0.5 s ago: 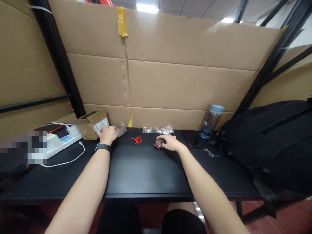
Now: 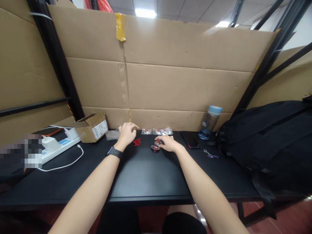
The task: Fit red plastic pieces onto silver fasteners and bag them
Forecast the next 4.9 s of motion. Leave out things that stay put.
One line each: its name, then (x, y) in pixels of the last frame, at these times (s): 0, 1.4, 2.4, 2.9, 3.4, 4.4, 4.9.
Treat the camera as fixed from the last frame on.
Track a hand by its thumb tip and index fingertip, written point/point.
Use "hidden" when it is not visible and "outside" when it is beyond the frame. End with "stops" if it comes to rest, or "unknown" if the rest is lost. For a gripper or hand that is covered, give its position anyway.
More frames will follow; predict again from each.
silver round fastener: (158, 142) (154, 136) (169, 139) (170, 140) (169, 140) hidden hidden
silver round fastener: (155, 148) (155, 148) (155, 148) (156, 147) (156, 148) (156, 137) (169, 139)
red plastic piece: (155, 150) (155, 150) (155, 150) (155, 150) (154, 149) (152, 138) (138, 140)
left hand: (134, 131)/(138, 130) (150, 137)/(150, 138) (139, 138)/(137, 140) (156, 146)/(159, 148) (155, 149)/(154, 150) (151, 135)/(150, 139) (138, 138)/(137, 140)
right hand: (160, 146)/(155, 140) (153, 143)/(153, 135) (168, 140)/(167, 136) (169, 143)/(169, 139) (169, 143)/(167, 139) (153, 144)/(153, 137) (167, 141)/(167, 138)

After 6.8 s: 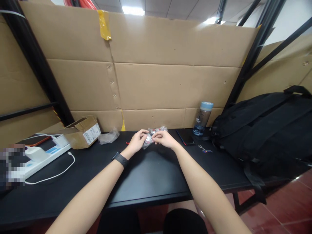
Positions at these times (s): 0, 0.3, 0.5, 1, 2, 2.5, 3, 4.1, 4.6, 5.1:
clear plastic bag: (148, 142) (148, 145) (150, 145) (150, 145) (150, 145) (152, 137) (149, 138) (108, 133) (112, 134) (115, 134)
left hand: (148, 136)/(149, 133) (148, 137)/(150, 135) (152, 139)/(153, 140) (150, 138)/(150, 134) (149, 136)/(149, 137) (151, 138)/(152, 137) (146, 135)/(148, 136) (104, 130)/(106, 130) (114, 139)/(113, 136) (114, 139)/(113, 134)
right hand: (151, 140)/(152, 140) (151, 140)/(152, 141) (151, 138)/(153, 139) (153, 140)/(155, 145) (152, 138)/(153, 140) (155, 130)/(154, 131) (155, 137)/(153, 134) (155, 134)/(155, 131) (155, 139)/(154, 137) (155, 147)/(151, 141)

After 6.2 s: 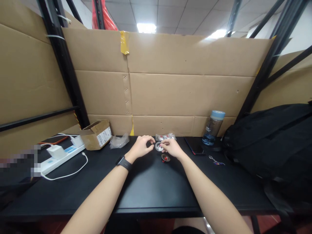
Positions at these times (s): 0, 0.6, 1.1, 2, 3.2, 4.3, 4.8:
clear plastic bag: (160, 137) (160, 137) (160, 137) (160, 137) (160, 137) (154, 147) (157, 148)
silver round fastener: (159, 146) (161, 143) (172, 142) (172, 145) hidden hidden hidden
silver round fastener: (166, 158) (166, 158) (166, 158) (167, 158) (172, 144) hidden hidden
left hand: (152, 146)/(155, 144) (158, 143)/(158, 145) (141, 140)/(141, 142) (165, 159)/(170, 163) (140, 146)/(140, 148) (148, 148)/(149, 148) (153, 151)/(153, 152)
right hand: (159, 146)/(159, 147) (157, 148)/(159, 143) (167, 144)/(169, 139) (171, 148)/(170, 144) (170, 149)/(171, 144) (161, 149)/(155, 146) (160, 146)/(157, 146)

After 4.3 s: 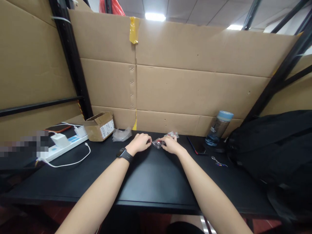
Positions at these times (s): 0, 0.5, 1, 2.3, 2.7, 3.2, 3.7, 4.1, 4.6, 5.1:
clear plastic bag: (157, 143) (159, 144) (164, 144) (161, 131) (145, 122) (128, 133) (120, 135) stops
silver round fastener: hidden hidden (165, 143) (165, 148) (165, 148) (165, 148) (167, 148) (167, 148) (163, 137) (164, 138)
left hand: (151, 144)/(151, 144) (156, 147)/(156, 148) (157, 150)/(159, 148) (152, 135)/(157, 130) (147, 127)/(148, 127) (129, 132)/(125, 136) (150, 133)/(152, 132) (155, 140)/(157, 141) (166, 142)/(166, 139) (160, 137)/(160, 139)
right hand: (163, 146)/(158, 142) (162, 142)/(160, 142) (170, 137)/(166, 135) (166, 134)/(168, 129) (164, 139)/(165, 134) (166, 155)/(161, 145) (166, 152)/(164, 147) (164, 150)/(166, 149) (164, 134)/(164, 135) (160, 139)/(159, 132)

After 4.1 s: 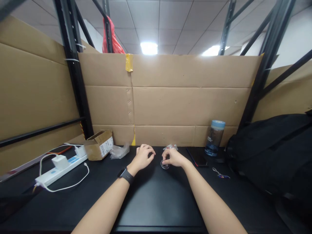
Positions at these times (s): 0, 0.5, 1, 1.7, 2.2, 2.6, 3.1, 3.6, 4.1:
silver round fastener: (165, 162) (159, 150) (160, 152) (165, 150) (175, 155) (174, 155) (174, 155) hidden hidden
red plastic piece: hidden (164, 154) (160, 153) (154, 151) (141, 158) hidden hidden hidden hidden
left hand: (153, 155)/(155, 155) (163, 155)/(163, 152) (157, 151)/(157, 152) (150, 151)/(151, 151) (138, 158)/(139, 158) (138, 158)/(139, 158) (139, 156)/(140, 156) stops
right hand: (163, 164)/(165, 163) (161, 147)/(162, 148) (157, 153)/(156, 146) (163, 152)/(160, 147) (178, 162)/(173, 155) (176, 160)/(171, 156) (174, 159)/(172, 156) (171, 160)/(169, 150) (168, 155)/(165, 150)

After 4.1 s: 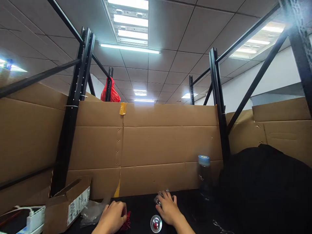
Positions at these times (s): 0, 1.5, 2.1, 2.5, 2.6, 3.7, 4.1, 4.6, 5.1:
clear plastic bag: (160, 198) (145, 198) (146, 200) (146, 198) (146, 199) (139, 230) outside outside outside
silver round fastener: hidden (147, 197) (146, 200) (146, 200) (146, 201) (140, 224) outside outside outside
left hand: (123, 216)/(126, 217) (145, 200)/(145, 194) (143, 198)/(139, 193) (143, 198)/(140, 192) (146, 204)/(142, 193) (143, 202)/(144, 206) outside/(139, 228) (132, 206)/(134, 207) (133, 208)/(135, 210)
right hand: (159, 207)/(156, 200) (150, 200)/(151, 193) (148, 197)/(149, 200) (150, 195)/(150, 197) (151, 193)/(151, 200) (143, 213)/(144, 211) outside/(139, 230) outside outside

